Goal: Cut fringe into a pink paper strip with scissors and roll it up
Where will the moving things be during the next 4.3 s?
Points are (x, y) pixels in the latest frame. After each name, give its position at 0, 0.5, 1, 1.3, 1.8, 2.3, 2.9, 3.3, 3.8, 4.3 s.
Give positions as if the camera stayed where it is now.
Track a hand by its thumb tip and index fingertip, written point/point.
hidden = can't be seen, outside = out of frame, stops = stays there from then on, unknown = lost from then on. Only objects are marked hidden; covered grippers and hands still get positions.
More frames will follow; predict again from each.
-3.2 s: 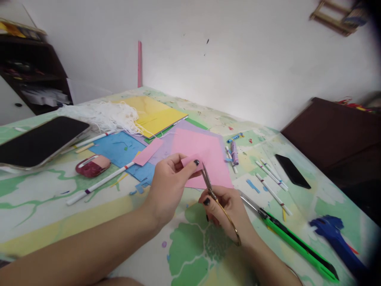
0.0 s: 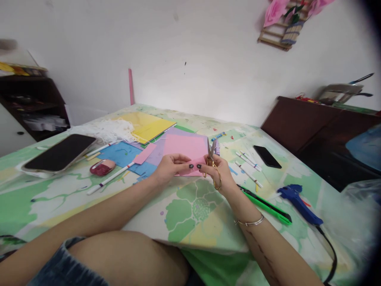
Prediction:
gold-handled scissors: (213, 164) (212, 163) (211, 164) (214, 162) (217, 161) (214, 163) (213, 163) (203, 176) (202, 179) (201, 178)
fringed pink paper strip: (195, 166) (193, 170) (191, 170) (190, 169) (193, 170) (190, 174) (185, 151) (181, 145) (187, 149) (186, 156)
left hand: (194, 165)/(190, 161) (196, 164)/(195, 164) (195, 164)/(194, 165) (195, 162)/(193, 163) (195, 164)/(195, 166) (196, 165)/(194, 167) (189, 155)/(186, 153) (182, 149)/(182, 147) (187, 152)/(187, 152) (190, 157)/(190, 158)
right hand: (198, 166)/(204, 162) (198, 166)/(201, 162) (196, 166)/(202, 161) (199, 162)/(204, 160) (203, 160)/(207, 158) (198, 165)/(203, 161) (199, 163)/(203, 160) (196, 172)/(194, 179) (190, 179)/(196, 186) (190, 178)/(196, 187)

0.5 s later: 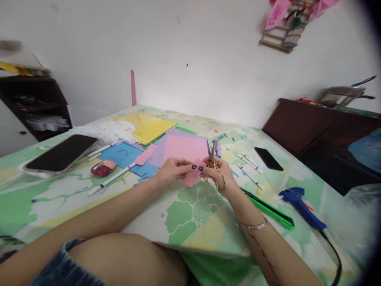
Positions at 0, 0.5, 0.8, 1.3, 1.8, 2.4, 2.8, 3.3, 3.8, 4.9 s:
gold-handled scissors: (214, 165) (212, 166) (215, 164) (219, 163) (215, 165) (215, 165) (205, 178) (203, 182) stops
fringed pink paper strip: (195, 172) (192, 172) (192, 171) (194, 172) (192, 176) (186, 152) (182, 146) (188, 151) (187, 157) (186, 158)
left hand: (197, 166)/(196, 166) (197, 166)/(195, 167) (196, 164)/(195, 165) (197, 165)/(196, 168) (197, 167)/(195, 169) (190, 157)/(187, 154) (184, 150)/(183, 149) (188, 154)/(188, 154) (192, 159)/(191, 160) (192, 159)/(192, 164)
right hand: (199, 168)/(203, 164) (197, 168)/(203, 163) (201, 164)/(205, 162) (204, 161)/(209, 160) (200, 167)/(204, 163) (200, 165)/(204, 162) (197, 174)/(195, 181) (191, 181)/(197, 188) (191, 180)/(197, 189) (189, 183)/(196, 189)

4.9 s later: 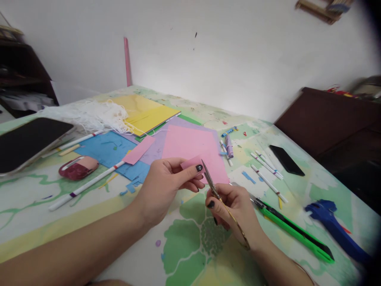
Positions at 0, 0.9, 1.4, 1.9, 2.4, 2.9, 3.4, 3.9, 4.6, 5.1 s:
right hand: (199, 204)/(208, 209) (197, 202)/(209, 208) (197, 203)/(208, 209) (198, 201)/(209, 208) (210, 201)/(212, 211) (202, 201)/(210, 210) (198, 202)/(210, 211) (197, 202)/(210, 211) (204, 200)/(210, 210) (199, 203)/(210, 210)

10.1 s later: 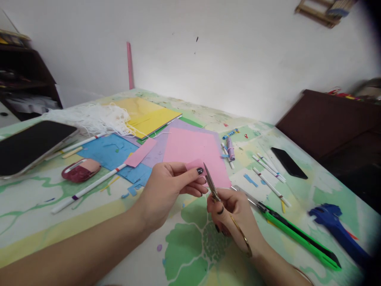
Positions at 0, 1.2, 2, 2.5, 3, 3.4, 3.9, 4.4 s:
right hand: (205, 205)/(212, 215) (198, 205)/(212, 216) (200, 207)/(212, 216) (213, 204)/(212, 215) (206, 204)/(212, 215) (202, 203)/(212, 215) stops

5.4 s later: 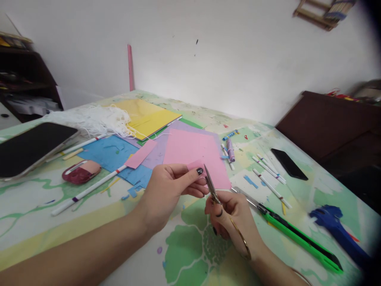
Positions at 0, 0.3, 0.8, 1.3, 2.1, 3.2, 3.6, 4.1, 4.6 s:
gold-handled scissors: (220, 207) (219, 206) (219, 206) (220, 206) (218, 206) (218, 202) (218, 201) (251, 146) (244, 148)
fringed pink paper strip: (196, 167) (196, 167) (196, 167) (196, 166) (196, 167) (196, 166) (196, 160) (244, 73) (233, 89)
left hand: (206, 169)/(207, 179) (207, 168)/(208, 178) (205, 169)/(207, 178) (206, 169)/(207, 179) (205, 169)/(206, 179) (205, 168)/(204, 176) (204, 159)/(204, 165) (248, 75)/(245, 90) (240, 91)/(238, 105)
right hand: (207, 205)/(207, 215) (202, 205)/(211, 218) (200, 209)/(213, 219) (202, 208)/(210, 216) (200, 205)/(211, 217) (200, 202)/(212, 214) (210, 194)/(209, 208) (222, 142)/(224, 153) (224, 135)/(220, 158)

